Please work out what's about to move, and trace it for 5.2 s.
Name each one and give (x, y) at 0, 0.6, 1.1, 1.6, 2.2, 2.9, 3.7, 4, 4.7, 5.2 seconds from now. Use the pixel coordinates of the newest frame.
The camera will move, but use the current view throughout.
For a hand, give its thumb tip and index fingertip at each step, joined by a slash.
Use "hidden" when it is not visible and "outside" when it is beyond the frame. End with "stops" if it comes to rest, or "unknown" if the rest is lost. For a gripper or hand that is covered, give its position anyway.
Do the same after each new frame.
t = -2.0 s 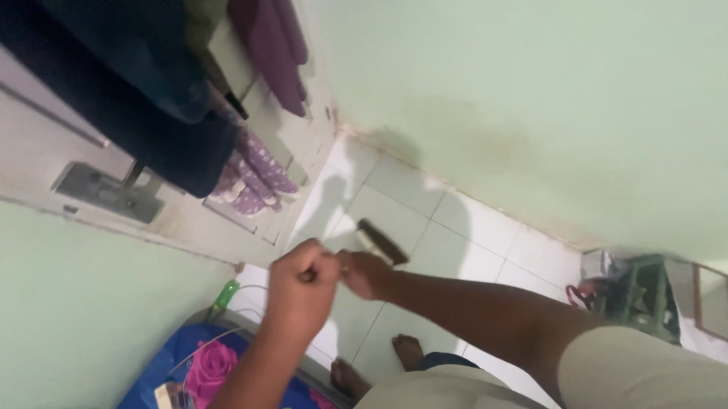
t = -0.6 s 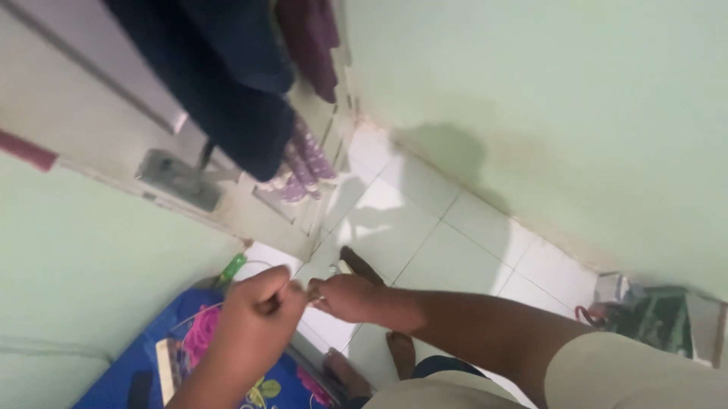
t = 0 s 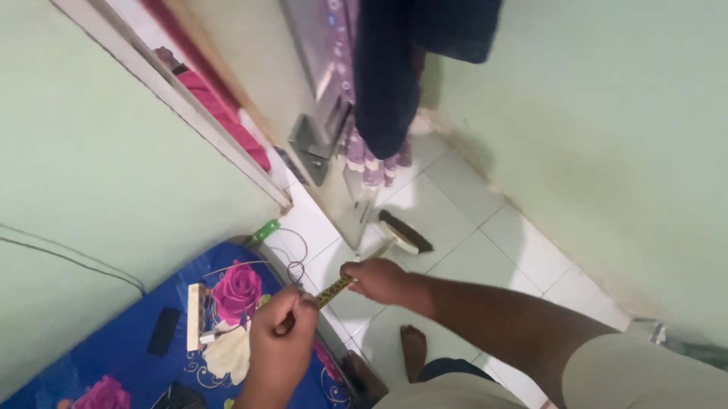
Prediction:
broom with yellow patterned handle: (350, 278) (245, 280) (256, 251) (282, 208) (239, 241) (266, 212) (282, 141) (319, 146) outside outside
left hand: (308, 302)/(302, 323) (170, 244)/(159, 265) (216, 128)/(209, 153) (299, 214)/(292, 230) (192, 136)/(175, 179) (293, 189)/(282, 202) (357, 74)/(338, 89) (350, 192)/(335, 182) outside outside
right hand: (346, 290)/(344, 280) (251, 294)/(266, 280) (260, 248)/(277, 241) (306, 201)/(300, 205) (263, 217)/(268, 212) (313, 195)/(313, 203) (324, 120)/(329, 115) (391, 163)/(392, 158) outside/(478, 402) outside

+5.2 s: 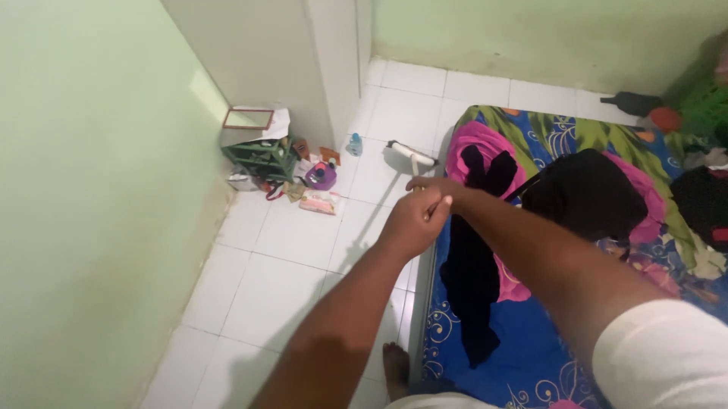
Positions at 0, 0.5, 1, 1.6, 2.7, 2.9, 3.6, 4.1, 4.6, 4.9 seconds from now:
broom with yellow patterned handle: (414, 170) (411, 168) (408, 165) hidden hidden hidden hidden (287, 294) (233, 259) (243, 242)
pink tissue pack: (320, 202) (320, 202) (320, 202) (320, 202) (320, 202) (320, 202) (320, 202) (320, 202) (247, 225) (243, 211)
left hand: (448, 199)/(433, 210) (422, 213)/(406, 228) (443, 174)/(424, 185) (456, 161)/(444, 173) (389, 178)/(380, 188) (346, 217)/(335, 230) (333, 188)/(317, 198) (217, 298)/(201, 329) (190, 283)/(178, 308) (210, 275)/(198, 299)
right hand: (415, 215)/(409, 198) (381, 269)/(379, 260) (399, 202)/(400, 199) (405, 214)/(406, 205) (366, 216)/(363, 212) (335, 257)/(335, 251) (318, 208)/(312, 205) (241, 331)/(236, 329) (227, 282)/(232, 273) (237, 268)/(239, 260)

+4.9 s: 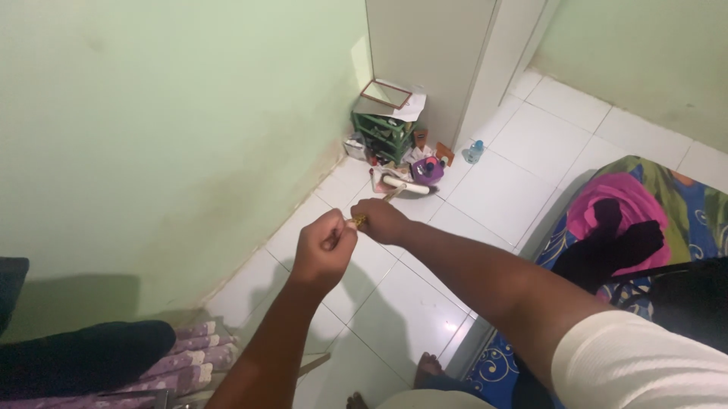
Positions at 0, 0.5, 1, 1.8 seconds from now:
broom with yellow patterned handle: (375, 209) (398, 228) (407, 333) (368, 336)
left hand: (350, 229)/(335, 245) (377, 258)/(363, 274) (366, 329)/(349, 350) (444, 352)/(429, 355)
right hand: (353, 228)/(357, 222) (366, 260)/(361, 258) (343, 338)/(335, 334) (380, 321)/(392, 316)

